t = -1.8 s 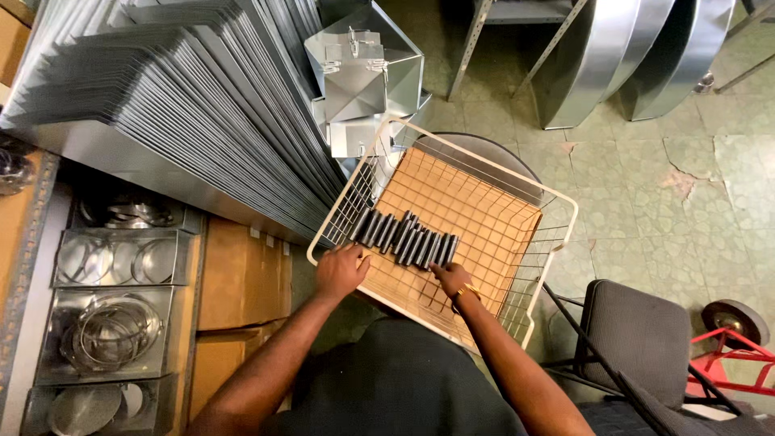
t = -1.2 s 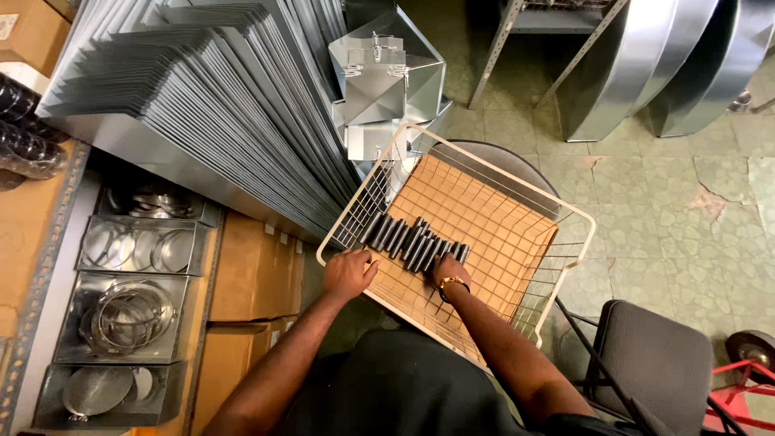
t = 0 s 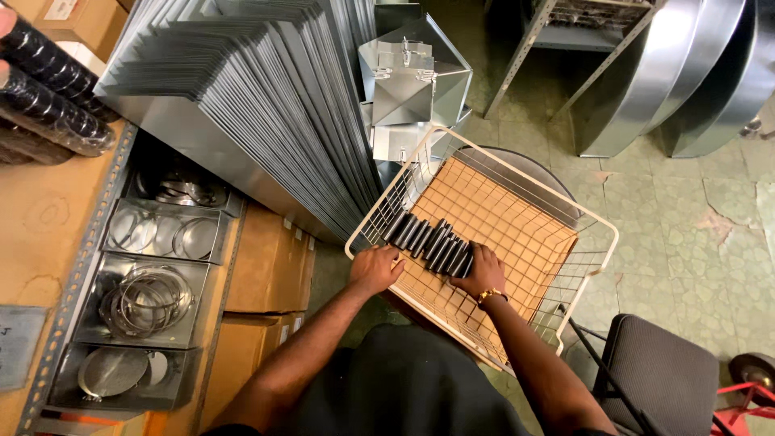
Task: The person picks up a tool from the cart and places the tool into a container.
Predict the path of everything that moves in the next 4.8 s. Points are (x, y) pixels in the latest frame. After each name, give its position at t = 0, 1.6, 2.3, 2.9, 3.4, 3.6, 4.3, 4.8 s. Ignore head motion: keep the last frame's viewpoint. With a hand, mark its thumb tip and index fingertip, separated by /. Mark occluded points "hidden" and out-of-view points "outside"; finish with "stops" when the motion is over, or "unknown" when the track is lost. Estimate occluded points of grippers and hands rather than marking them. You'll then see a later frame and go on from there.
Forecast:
short dark metal pipe: (467, 263) outside outside hidden hidden hidden hidden hidden
thick dark metal pipe: (395, 226) (395, 226) (395, 226) (395, 226) (395, 226) (395, 226) (398, 216) (401, 279)
left hand: (406, 263)/(395, 261) outside outside (152, 325)/(132, 326) (348, 283)/(352, 264) (389, 263)/(395, 249) (391, 246)/(416, 220) (397, 326)/(403, 246)
right hand: (445, 285)/(470, 242) (266, 279)/(269, 264) (145, 331)/(159, 328) (266, 320)/(274, 312) (432, 316)/(448, 312) (458, 319)/(472, 313) (446, 318)/(460, 314) (386, 284)/(387, 290)

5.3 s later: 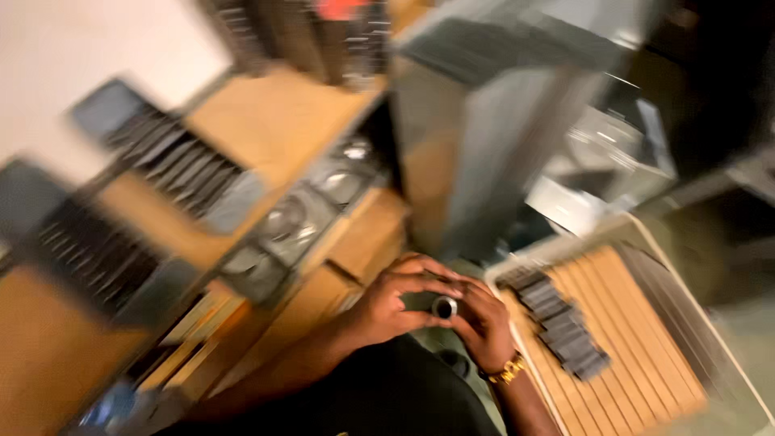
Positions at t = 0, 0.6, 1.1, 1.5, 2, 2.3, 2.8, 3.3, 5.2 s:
thick dark metal pipe: (444, 309) (148, 145) (197, 129) (181, 139) hidden hidden hidden hidden (148, 138)
short dark metal pipe: (593, 367) (593, 367) (593, 367) (593, 367) (593, 367) (593, 367) (589, 371) (602, 365) (134, 265)
left hand: (450, 324)/(459, 294) (174, 145)/(167, 141) (211, 142)/(188, 113) (201, 136)/(175, 127) (408, 227)/(416, 229) (511, 318)/(512, 307) (515, 327)/(506, 315) (522, 331)/(514, 316) (141, 284)/(133, 278)
right hand: (442, 318)/(445, 295) (369, 281)/(368, 243) (416, 279)/(414, 259) (444, 291)/(443, 275) (513, 340)/(518, 330) (547, 381)/(561, 372) (560, 386)/(597, 359) (571, 375)/(631, 352) (426, 225)/(412, 210)

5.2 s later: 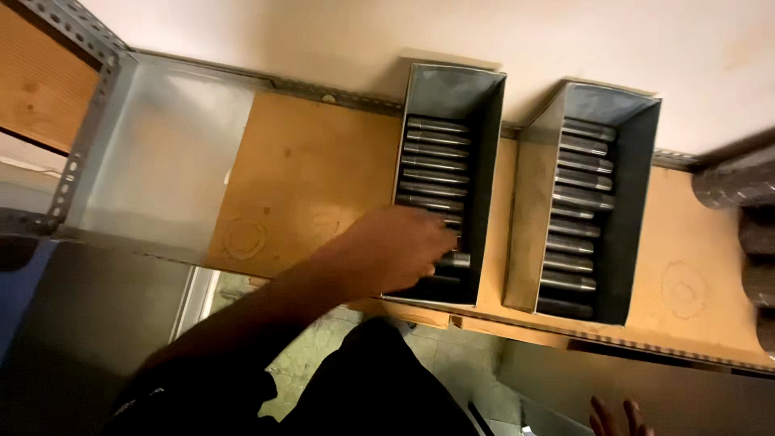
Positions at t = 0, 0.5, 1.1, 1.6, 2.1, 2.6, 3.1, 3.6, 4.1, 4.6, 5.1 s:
short dark metal pipe: outside outside outside outside outside outside outside outside outside (508, 419) (445, 237)
left hand: (428, 268)/(430, 256) (423, 263)/(428, 270) (442, 271)/(448, 273) outside outside outside outside outside outside (500, 395)/(513, 387) (439, 235)/(439, 224)
right hand: (592, 433)/(596, 401) (628, 414)/(612, 384) outside/(622, 431) outside outside outside outside outside outside (535, 430)/(537, 421) (533, 379)/(531, 370)

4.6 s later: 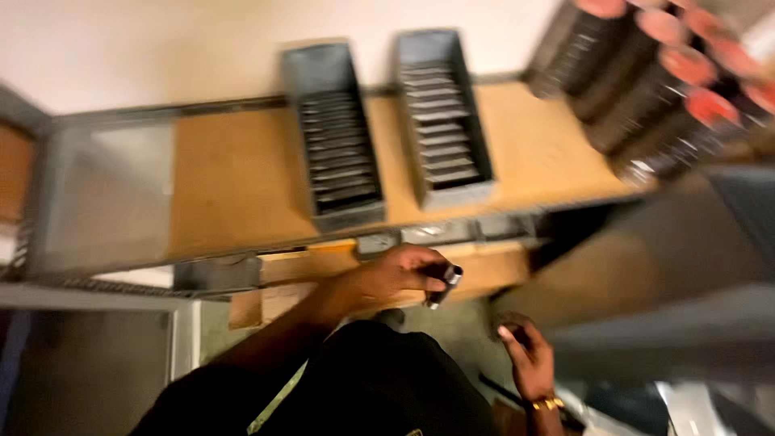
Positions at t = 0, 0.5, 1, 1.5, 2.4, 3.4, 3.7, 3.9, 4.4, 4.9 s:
short dark metal pipe: (443, 287) (352, 171) (356, 175) hidden hidden hidden hidden hidden hidden hidden
short dark metal pipe: outside outside outside outside outside outside outside outside outside (374, 287)
left hand: (443, 287)/(453, 280) (359, 186)/(357, 179) (356, 192)/(367, 182) (523, 324)/(536, 314) outside outside outside outside outside (393, 293)/(403, 279)
right hand: (502, 331)/(502, 324) (486, 292)/(484, 287) (528, 340)/(527, 334) outside outside outside outside outside outside outside

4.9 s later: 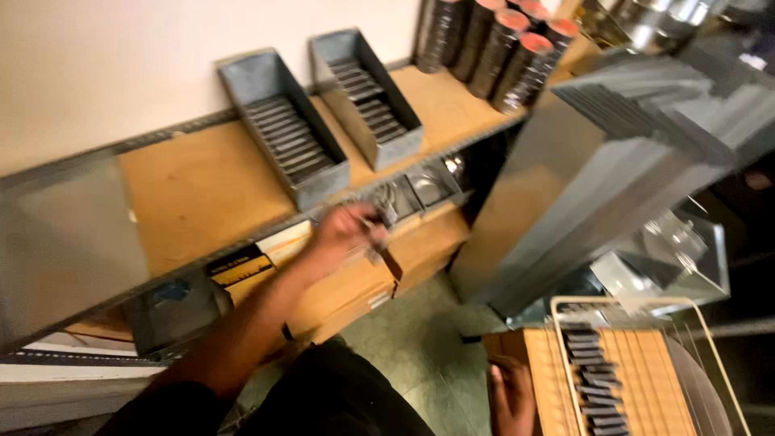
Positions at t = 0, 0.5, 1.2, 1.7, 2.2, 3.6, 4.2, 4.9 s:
short dark metal pipe: (373, 236) (322, 148) hidden hidden hidden hidden hidden hidden
short dark metal pipe: outside outside outside outside outside outside (503, 356) (307, 145)
left hand: (389, 237)/(392, 225) (322, 155)/(316, 155) (313, 157)/(313, 159) (539, 382)/(534, 375) outside outside (509, 372)/(517, 357) (301, 149)/(293, 144)
right hand: (496, 370)/(491, 359) (474, 322)/(471, 315) (487, 374)/(484, 366) outside outside outside (491, 379)/(490, 363) (468, 291)/(465, 290)

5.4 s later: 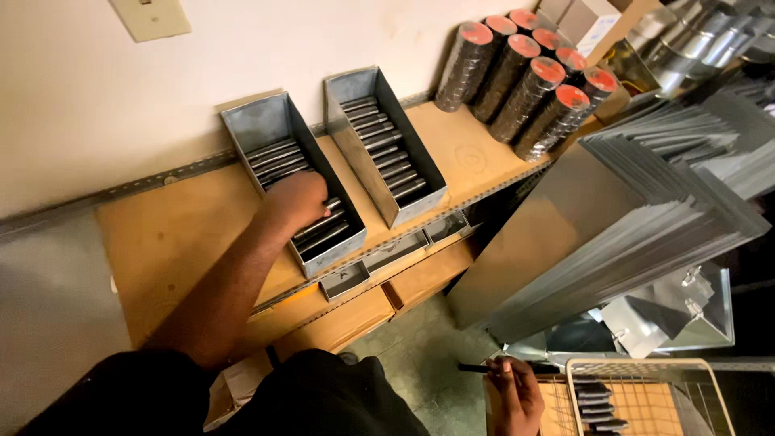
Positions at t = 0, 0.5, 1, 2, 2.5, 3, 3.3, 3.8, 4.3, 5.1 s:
short dark metal pipe: (325, 207) (306, 211) hidden hidden hidden hidden hidden hidden hidden hidden
short dark metal pipe: outside outside outside outside outside outside outside outside outside (318, 198)
left hand: (326, 217)/(311, 210) (317, 215)/(306, 208) (441, 276)/(445, 265) outside outside outside outside outside outside (322, 209)/(311, 201)
right hand: (506, 368)/(501, 363) (524, 390)/(516, 385) outside outside outside outside outside outside outside (512, 385)/(505, 365)

